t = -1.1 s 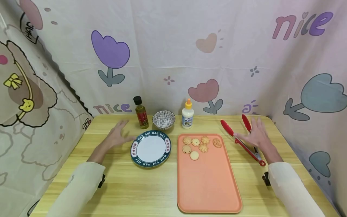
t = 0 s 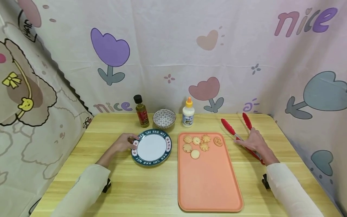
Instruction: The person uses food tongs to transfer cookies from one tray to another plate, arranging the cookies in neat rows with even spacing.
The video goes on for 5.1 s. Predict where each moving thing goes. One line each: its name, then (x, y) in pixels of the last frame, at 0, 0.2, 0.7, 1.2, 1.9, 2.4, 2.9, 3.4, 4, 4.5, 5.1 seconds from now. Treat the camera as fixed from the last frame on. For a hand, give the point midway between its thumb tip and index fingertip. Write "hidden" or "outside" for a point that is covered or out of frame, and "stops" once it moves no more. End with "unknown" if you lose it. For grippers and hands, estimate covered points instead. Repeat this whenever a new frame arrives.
red-tipped metal tongs: (244, 136) (244, 135) (238, 131) (225, 134) (212, 141) (209, 142) (209, 142) (200, 139) (176, 136) (167, 138) (167, 139)
round golden cookie: (188, 139) (188, 139) (188, 139) (188, 139) (188, 139) (188, 139) (188, 138) (179, 134) (156, 133) (149, 135) (148, 137)
right hand: (242, 137) (241, 136) (235, 131) (221, 138) (208, 143) (204, 146) (203, 145) (195, 141) (171, 140) (162, 141) (162, 142)

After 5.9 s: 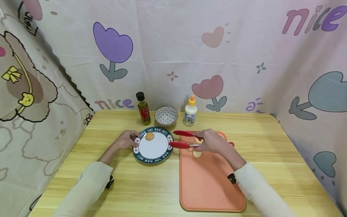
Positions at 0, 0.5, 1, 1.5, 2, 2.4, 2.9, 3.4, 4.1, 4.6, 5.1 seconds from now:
red-tipped metal tongs: (197, 142) (208, 146) (211, 148) (209, 145) (195, 139) (183, 137) (179, 137) (179, 138) (198, 144) (214, 150) (222, 153)
round cookie with dark specks: (189, 147) (189, 147) (189, 145) (186, 141) (173, 135) (163, 134) (160, 135) stops
right hand: (191, 144) (205, 148) (207, 150) (205, 148) (189, 141) (179, 142) (173, 142) (174, 141) (192, 148) (210, 152) (217, 155)

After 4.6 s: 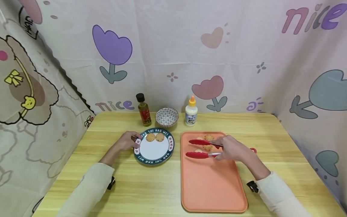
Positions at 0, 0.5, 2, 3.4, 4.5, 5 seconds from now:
red-tipped metal tongs: (215, 150) (222, 153) (192, 142) (162, 144) (199, 144) (216, 143)
plain pale round cookie: (198, 152) (198, 152) (169, 141) (142, 145) stops
right hand: (210, 152) (218, 156) (187, 146) (157, 148) (194, 147) (213, 145)

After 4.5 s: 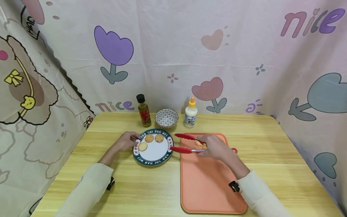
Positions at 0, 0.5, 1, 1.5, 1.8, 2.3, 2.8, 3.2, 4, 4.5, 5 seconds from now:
red-tipped metal tongs: (198, 145) (216, 144) (220, 145) (219, 144) (219, 144) (212, 141) (192, 141) (178, 144) (170, 146) (179, 148) (198, 147)
pale scalloped cookie: (198, 143) (198, 143) (198, 143) (198, 141) (197, 140) (189, 137) (170, 138) (158, 142) (152, 145) stops
right hand: (194, 148) (213, 146) (218, 147) (216, 147) (215, 146) (207, 144) (187, 145) (175, 147) (165, 149) (175, 151) (193, 151)

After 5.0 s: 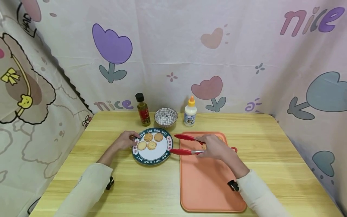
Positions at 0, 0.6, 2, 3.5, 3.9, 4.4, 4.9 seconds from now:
red-tipped metal tongs: (197, 146) (216, 148) (229, 151) (189, 142) (182, 145) (182, 145) (199, 143)
golden flower-shaped cookie: (206, 147) (206, 147) (206, 146) (167, 141) (162, 144) stops
right hand: (193, 149) (213, 150) (226, 154) (184, 146) (179, 149) (178, 148) (194, 146)

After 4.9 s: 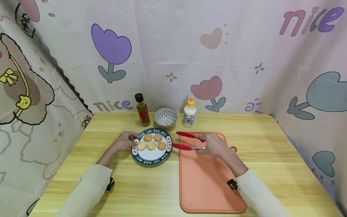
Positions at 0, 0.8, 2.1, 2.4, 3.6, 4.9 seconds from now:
red-tipped metal tongs: (198, 143) (222, 144) (227, 145) (219, 142) (173, 148) (176, 153)
golden flower-shaped cookie: (208, 139) (208, 139) (206, 137) (197, 135) (152, 147) (145, 155)
right hand: (193, 146) (219, 145) (224, 146) (215, 145) (169, 151) (172, 155)

